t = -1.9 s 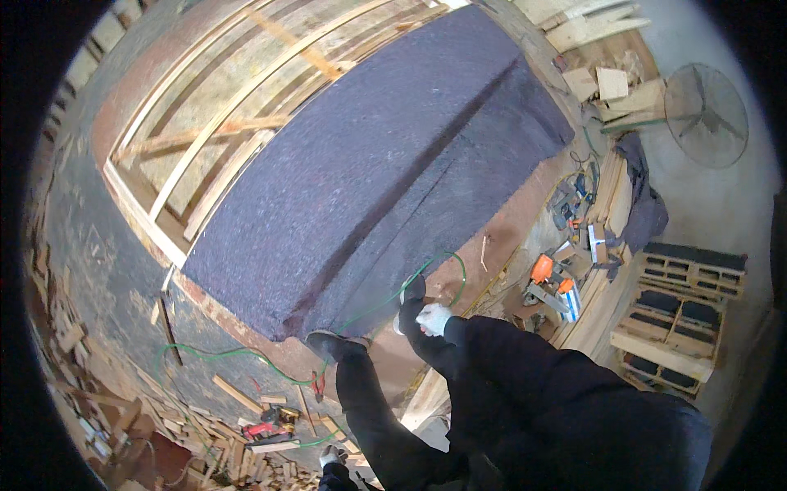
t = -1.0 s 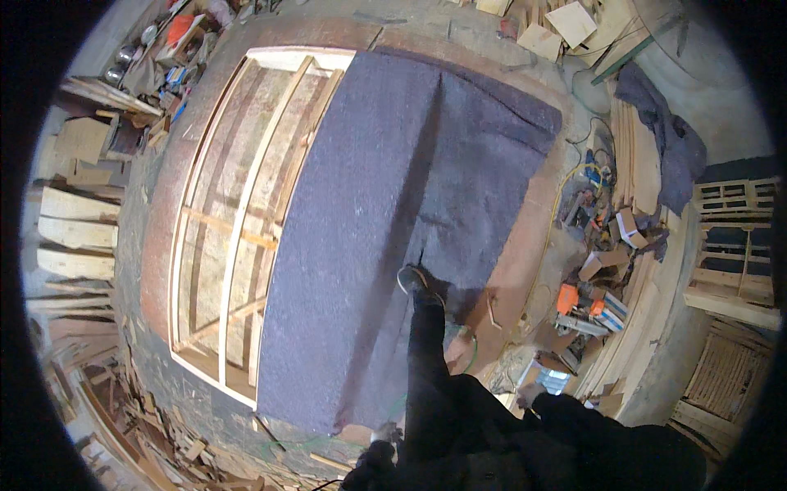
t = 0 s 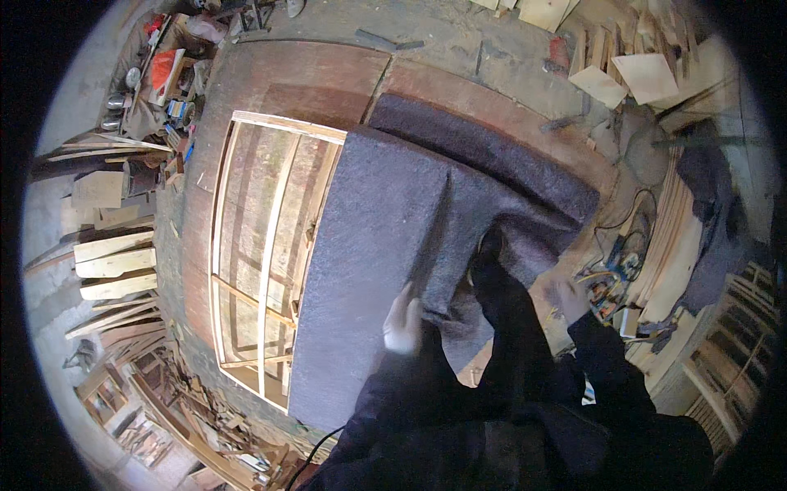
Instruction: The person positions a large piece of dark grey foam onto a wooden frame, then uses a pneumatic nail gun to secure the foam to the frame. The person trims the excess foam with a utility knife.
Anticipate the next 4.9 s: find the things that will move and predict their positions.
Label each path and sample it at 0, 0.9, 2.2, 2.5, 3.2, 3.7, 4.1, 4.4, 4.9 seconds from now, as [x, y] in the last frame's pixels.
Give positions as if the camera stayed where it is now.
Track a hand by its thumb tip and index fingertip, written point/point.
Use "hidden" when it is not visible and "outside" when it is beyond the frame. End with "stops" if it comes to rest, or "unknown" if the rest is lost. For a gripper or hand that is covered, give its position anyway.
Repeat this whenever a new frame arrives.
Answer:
left hand: [411, 309]/[409, 294] outside [263, 96]/[270, 95] [251, 137]/[257, 139] [230, 161]/[242, 164] [231, 158]/[239, 164] [225, 160]/[236, 166] [225, 161]/[235, 166] [221, 165]/[235, 166]
right hand: [558, 288]/[550, 285] outside/[351, 15] [245, 21]/[247, 20] [187, 90]/[191, 87] [190, 150]/[190, 144] [191, 148]/[192, 145] [191, 152]/[190, 149] [197, 149]/[195, 146] [186, 157]/[187, 154]

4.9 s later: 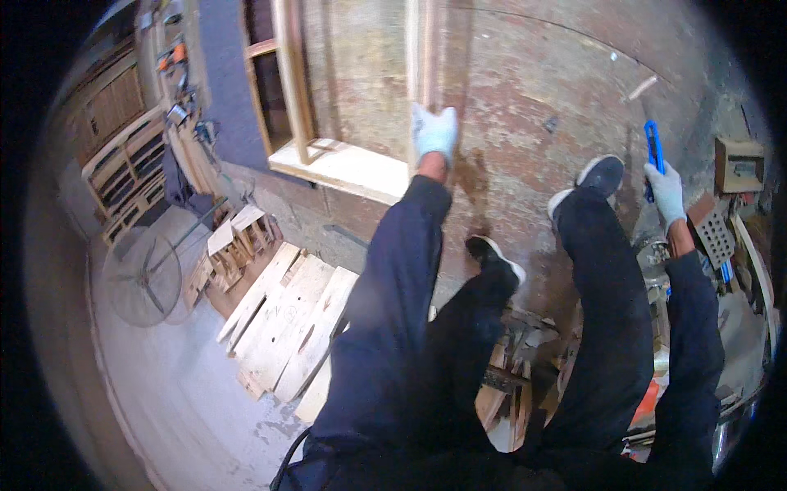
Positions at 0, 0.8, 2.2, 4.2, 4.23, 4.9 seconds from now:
blue utility knife: [654, 150] [417, 345] [216, 261] [263, 178] [261, 179] [256, 174]
large dark grey foam sheet: [228, 80] [228, 80] [228, 80] [332, 95] [331, 95] [348, 74]
left hand: [450, 110]/[415, 106] [409, 327]/[434, 306] [216, 276]/[219, 258] [300, 159]/[305, 153] [300, 159]/[306, 154] [335, 154]/[337, 151]
right hand: [647, 163]/[648, 171] [415, 326]/[414, 331] [218, 255]/[227, 260] [265, 177]/[265, 180] [264, 178]/[264, 181] [259, 175]/[258, 176]

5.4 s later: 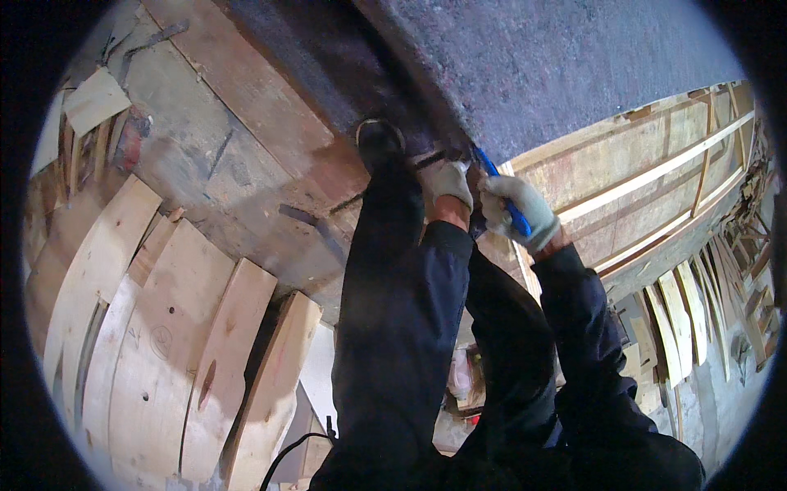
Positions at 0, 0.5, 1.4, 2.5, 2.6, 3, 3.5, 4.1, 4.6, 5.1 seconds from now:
blue utility knife: [499, 188] [494, 170] [471, 131] [435, 60] [420, 36] [406, 18] outside [454, 256] [571, 311] [525, 339]
large dark grey foam sheet: [492, 61] [487, 51] [481, 43] [470, 12] [474, 6] outside outside outside stops
left hand: [464, 165]/[466, 162] [467, 164]/[470, 161] [468, 164]/[470, 159] [467, 161]/[469, 155] [467, 162]/[470, 156] [466, 161]/[468, 155] [459, 164]/[463, 157] [314, 240]/[321, 231] [282, 252]/[288, 243] [161, 161]/[174, 158]
right hand: [483, 176]/[486, 194] [476, 158]/[491, 175] [453, 123]/[463, 135] [409, 49]/[428, 63] [397, 25]/[419, 39] [387, 14]/[391, 27] [353, 1]/[364, 7] [426, 257]/[425, 259] [554, 321]/[548, 329] [498, 355]/[499, 360]

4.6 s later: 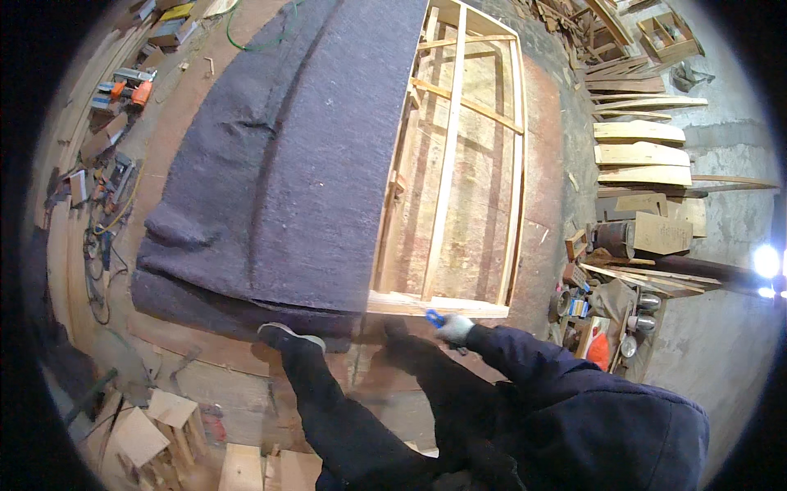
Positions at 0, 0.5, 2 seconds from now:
blue utility knife: [439, 322] [433, 352] [300, 198]
left hand: [335, 413]/[336, 408] [250, 408]/[254, 404] [125, 206]/[132, 210]
right hand: [433, 334]/[440, 338] [426, 369]/[436, 370] [280, 209]/[290, 220]

